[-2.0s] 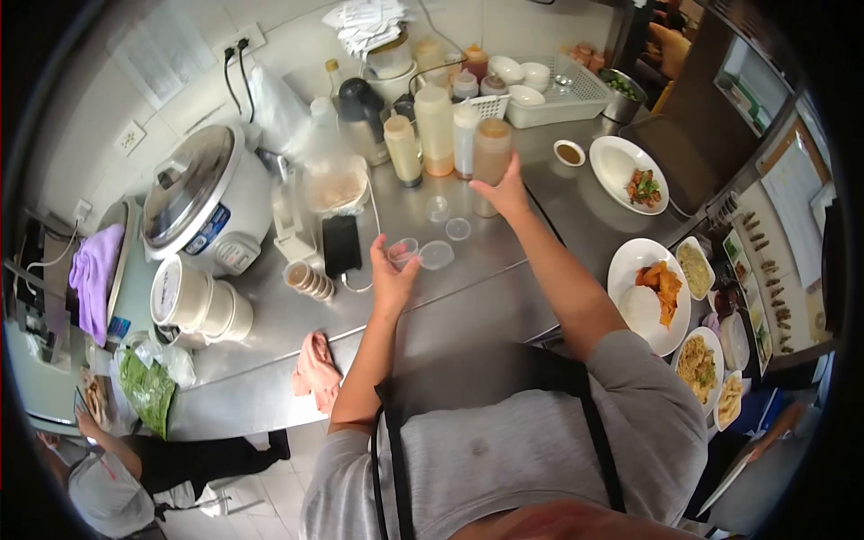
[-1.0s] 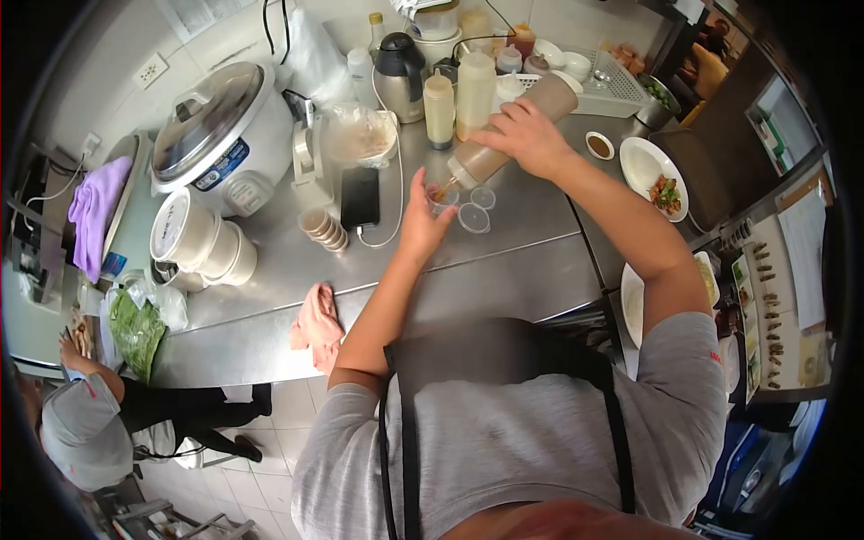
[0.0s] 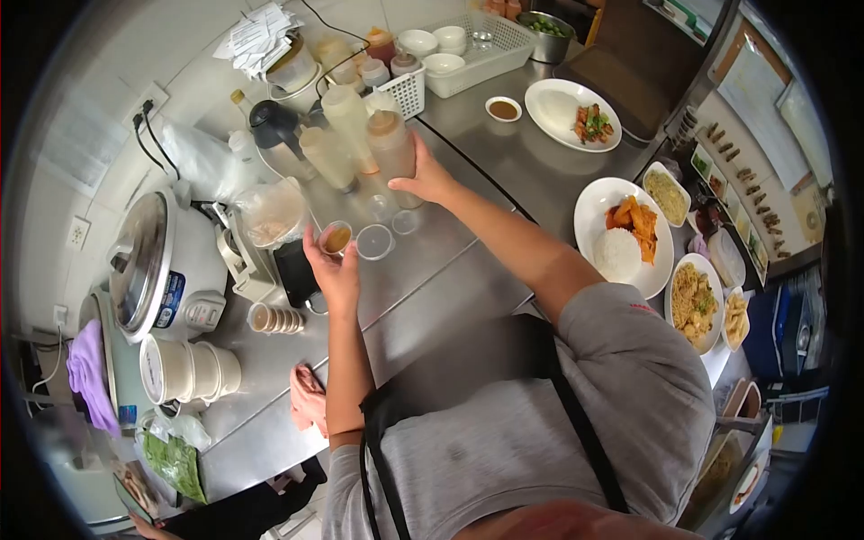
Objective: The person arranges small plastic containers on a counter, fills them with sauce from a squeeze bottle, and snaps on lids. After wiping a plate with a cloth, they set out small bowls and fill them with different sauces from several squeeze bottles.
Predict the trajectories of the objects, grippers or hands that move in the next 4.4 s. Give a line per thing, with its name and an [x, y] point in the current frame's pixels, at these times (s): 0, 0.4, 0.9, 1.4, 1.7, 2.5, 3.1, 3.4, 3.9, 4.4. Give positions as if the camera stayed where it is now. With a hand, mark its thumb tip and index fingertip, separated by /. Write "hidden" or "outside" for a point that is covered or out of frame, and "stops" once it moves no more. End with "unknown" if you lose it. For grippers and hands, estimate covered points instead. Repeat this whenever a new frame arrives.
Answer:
brown sauce squeeze bottle: [394, 157] [399, 156] [399, 156] [399, 156] [399, 156] [400, 157] [424, 133] [409, 130] [438, 118] [417, 23]
clear plastic sauce cup with lid: [336, 239] [368, 237] [379, 255] [343, 300] [335, 324] hidden hidden hidden hidden hidden
clear plastic sauce cup with lid: [382, 208] [382, 208] [382, 208] [382, 208] [382, 208] [382, 208] [366, 212] [372, 208] [386, 197] [370, 158]
left hand: [353, 243]/[310, 226] [389, 248]/[341, 216] [398, 270]/[341, 234] [310, 285]/[339, 295] [311, 314]/[332, 323] [294, 249]/[279, 247] [347, 211]/[363, 208] [346, 208]/[372, 204] [360, 193]/[390, 190] [346, 152]/[378, 145]
right hand: [391, 185]/[410, 130] [392, 238]/[392, 222] [371, 254]/[385, 245] [332, 291]/[348, 291] [324, 314]/[337, 316] [389, 176]/[409, 125] [413, 141]/[380, 139] [398, 146]/[370, 152] [428, 130]/[400, 133] [412, 25]/outside

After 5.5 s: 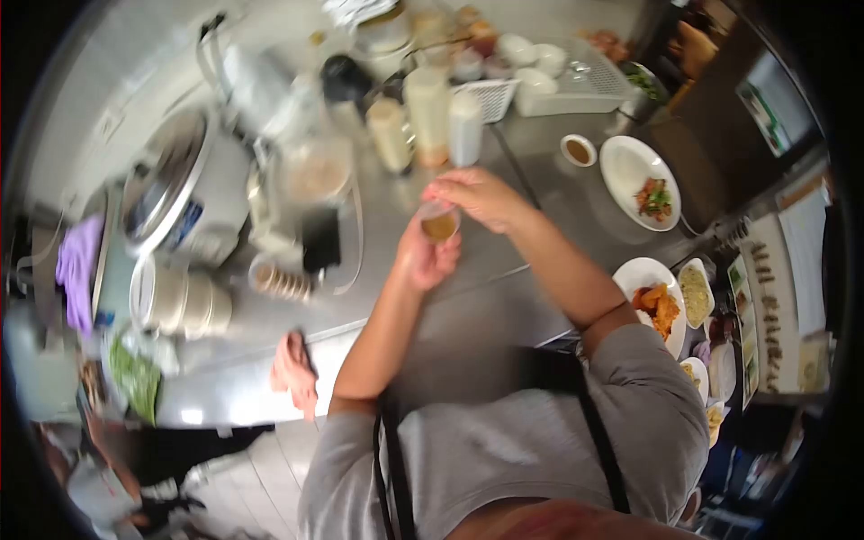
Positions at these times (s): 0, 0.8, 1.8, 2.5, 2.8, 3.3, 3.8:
clear plastic sauce cup with lid: [439, 223] [299, 256] [239, 257] [260, 266] hidden hidden hidden
stack of filled sauce cups: [279, 281] [279, 281] [279, 281] [279, 277] [285, 282] [293, 257] [664, 176]
left hand: [427, 206]/[452, 217] [268, 248]/[295, 253] [201, 250]/[240, 255] [288, 293]/[276, 272] [311, 292]/[286, 275] [329, 284]/[309, 262] [658, 222]/[655, 189]
right hand: [431, 184]/[424, 194] [285, 271]/[302, 254] [226, 242]/[245, 239] [238, 252]/[264, 237] [216, 262]/[234, 243] [278, 278]/[263, 249] [670, 189]/[685, 154]

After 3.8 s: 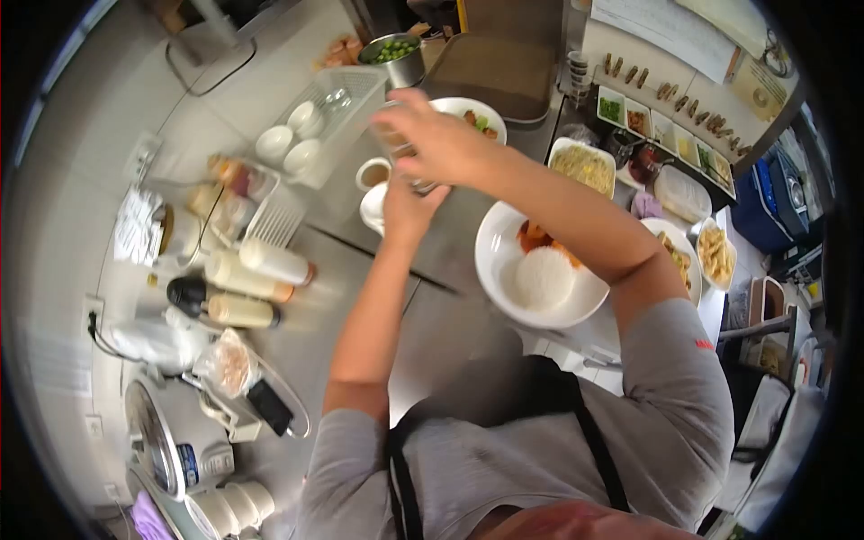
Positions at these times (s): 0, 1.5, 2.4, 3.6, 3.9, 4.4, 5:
stack of filled sauce cups: [406, 148] [534, 85] stops
stack of small white dishes: [378, 209] [378, 209] [378, 209] [378, 209] [386, 212] [373, 251] [264, 339]
small white sauce dish: hidden hidden [343, 204] [328, 197] stops
small white sauce dish: hidden hidden [375, 203] [347, 206] stops
small white sauce dish: hidden hidden hidden [308, 200] [328, 222] [316, 220] [314, 230]
small white sauce dish: hidden hidden [329, 205] [303, 199] [323, 221] [305, 212] [302, 267]
left hand: [447, 185]/[419, 162] [368, 196]/[349, 188] [345, 202]/[315, 203] [324, 196]/[288, 193] [345, 223]/[310, 213] [325, 213]/[291, 206] [326, 270]/[287, 259]
right hand: [405, 164]/[381, 122] [531, 81]/[534, 58] [401, 216]/[392, 206] [347, 190]/[350, 176] [392, 210]/[403, 198] [379, 244]/[373, 236] [322, 253]/[322, 252]

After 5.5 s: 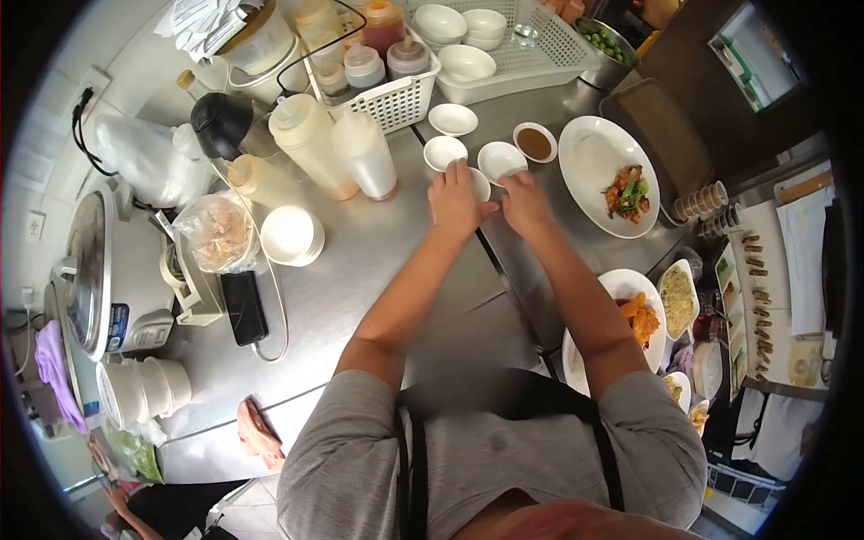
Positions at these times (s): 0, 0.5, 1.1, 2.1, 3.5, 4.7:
small white sauce dish: [502, 162] [490, 146] stops
large orange sauce squeeze bottle: [313, 146] [313, 146] [310, 144] [547, 134] [544, 110] [580, 128]
white translucent squeeze bottle: [366, 154] [366, 154] [367, 147] [365, 135] stops
left hand: [490, 208]/[463, 159] [495, 209]/[466, 172] [299, 135]/[250, 123] [409, 192]/[399, 182] [408, 194]/[406, 192] [441, 183]/[435, 173]
right hand: [505, 197]/[501, 183] [500, 169]/[497, 159] [359, 174]/[381, 118] [529, 144]/[505, 100] [516, 117]/[498, 96] [551, 133]/[539, 120]

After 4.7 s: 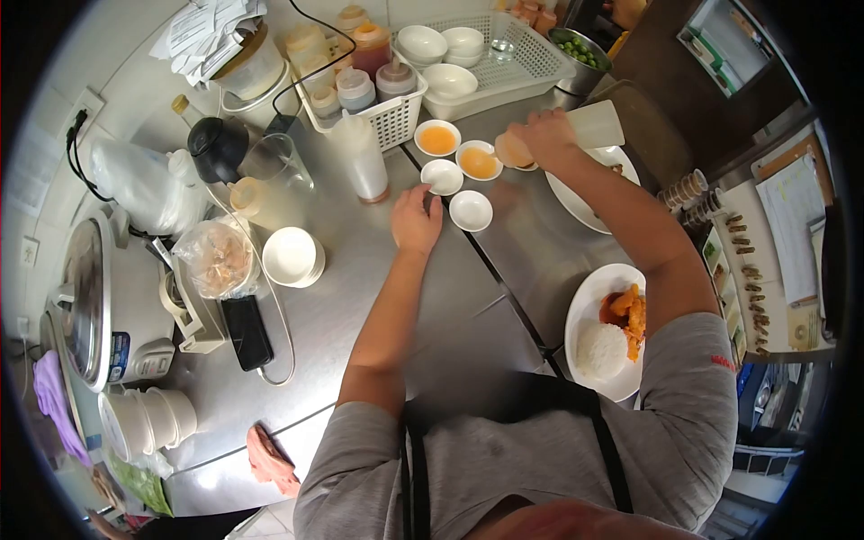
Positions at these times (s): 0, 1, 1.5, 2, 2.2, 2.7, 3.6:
large orange sauce squeeze bottle: [560, 135] [304, 174] [307, 164] [314, 167] stops
dark sauce squeeze bottle: [394, 80] [392, 77] [392, 76] [451, 99] [468, 155] [492, 148] [519, 179]
left hand: [434, 198]/[428, 188] [287, 110]/[221, 91] [315, 134]/[247, 125] [464, 155]/[411, 114] [489, 212]/[463, 181] [410, 225]/[403, 215] [411, 225]/[409, 218]
right hand: [535, 141]/[522, 131] [366, 79]/[378, 42] [388, 97]/[404, 71] [462, 69]/[462, 36] [466, 181]/[464, 132] [488, 155]/[472, 138] [515, 181]/[499, 171]

